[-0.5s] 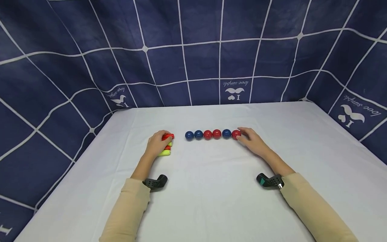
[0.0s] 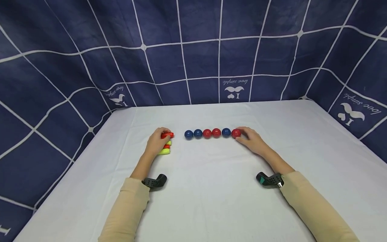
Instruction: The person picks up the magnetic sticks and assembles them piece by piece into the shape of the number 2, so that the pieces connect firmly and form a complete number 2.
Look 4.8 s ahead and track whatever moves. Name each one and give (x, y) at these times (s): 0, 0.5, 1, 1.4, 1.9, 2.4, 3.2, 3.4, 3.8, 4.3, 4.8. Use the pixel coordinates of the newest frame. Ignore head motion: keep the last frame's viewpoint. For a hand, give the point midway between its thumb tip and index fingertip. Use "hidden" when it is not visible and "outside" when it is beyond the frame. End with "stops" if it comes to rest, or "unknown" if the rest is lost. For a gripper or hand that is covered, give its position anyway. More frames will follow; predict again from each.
red magnetic stick: (167, 135) (173, 128) (214, 142) (217, 145) stops
red magnetic ball: (236, 134) (238, 132) (239, 132) (241, 132) (232, 140) (230, 143) stops
blue magnetic ball: (189, 134) (189, 134) (189, 134) (189, 134) (189, 134) (189, 134) (189, 134) (189, 135) (189, 135) (191, 134) (202, 146)
left hand: (166, 134) (174, 126) (216, 141) (219, 146) (217, 145) (218, 145) (209, 140) (198, 132) (190, 135) (193, 134) (202, 147)
right hand: (236, 134) (238, 133) (237, 131) (238, 131) (228, 139) (226, 143) stops

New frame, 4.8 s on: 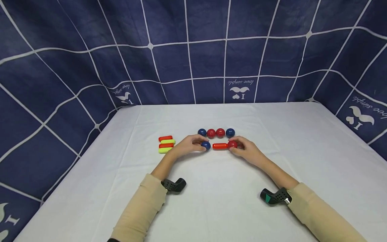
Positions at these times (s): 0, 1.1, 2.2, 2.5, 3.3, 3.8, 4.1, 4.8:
red magnetic stick: (166, 138) (166, 138) (166, 138) (166, 138) (166, 137) (165, 136) (168, 127) (207, 152)
left hand: (205, 146) (204, 144) (198, 140) (179, 131) (164, 136) (163, 136) (168, 128) (209, 148)

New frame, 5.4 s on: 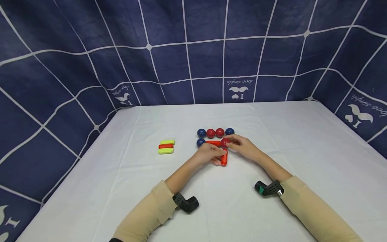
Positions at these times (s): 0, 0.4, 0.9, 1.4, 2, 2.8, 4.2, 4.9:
blue magnetic ball: (201, 133) (201, 133) (201, 133) (201, 133) (201, 133) (201, 133) (212, 146) (226, 167)
left hand: (224, 156) (226, 153) (226, 153) (219, 151) (196, 132) (194, 133) (213, 147) (225, 169)

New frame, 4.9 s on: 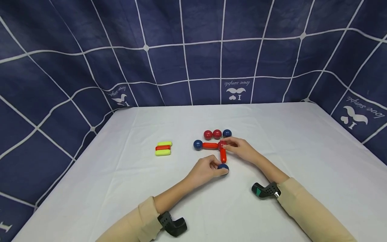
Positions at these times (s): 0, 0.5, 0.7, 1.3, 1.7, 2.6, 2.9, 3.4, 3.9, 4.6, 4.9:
yellow-green magnetic stick: (164, 144) (164, 144) (164, 144) (164, 144) (164, 144) (166, 143) (166, 142) (175, 132) (205, 152) (214, 168) (214, 168)
left hand: (223, 171) (225, 168) (227, 167) (225, 167) (203, 152) (163, 143) (162, 141) (173, 132) (205, 153) (213, 171) (215, 171)

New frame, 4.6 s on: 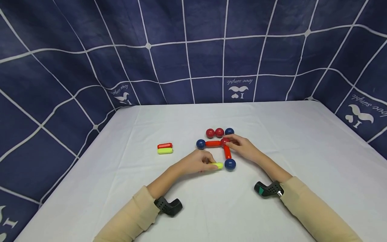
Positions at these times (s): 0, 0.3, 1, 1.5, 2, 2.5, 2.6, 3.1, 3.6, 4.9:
red magnetic ball: (210, 133) (210, 133) (210, 133) (210, 133) (210, 133) (210, 133) (210, 133) (196, 128) (199, 165) (203, 164)
left hand: (215, 170) (217, 169) (218, 169) (218, 168) (211, 146) (209, 132) (209, 133) (195, 127) (198, 165) (202, 166)
right hand: (223, 141) (223, 141) (231, 146) (225, 166) stops

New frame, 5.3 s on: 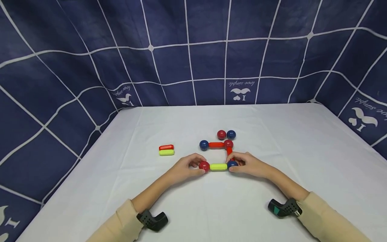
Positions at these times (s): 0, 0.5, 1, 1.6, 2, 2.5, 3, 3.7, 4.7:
red magnetic stick: (166, 147) (166, 147) (166, 147) (167, 148) (164, 141) (187, 153) (195, 169) (204, 178) (206, 178)
left hand: (204, 168) (199, 159) (165, 144) (167, 148) (166, 141) (187, 152) (194, 167) (202, 176) (205, 164)
right hand: (226, 168) (226, 165) (226, 163) (226, 164) (226, 164) (227, 158) (219, 163) (219, 167) (219, 167)

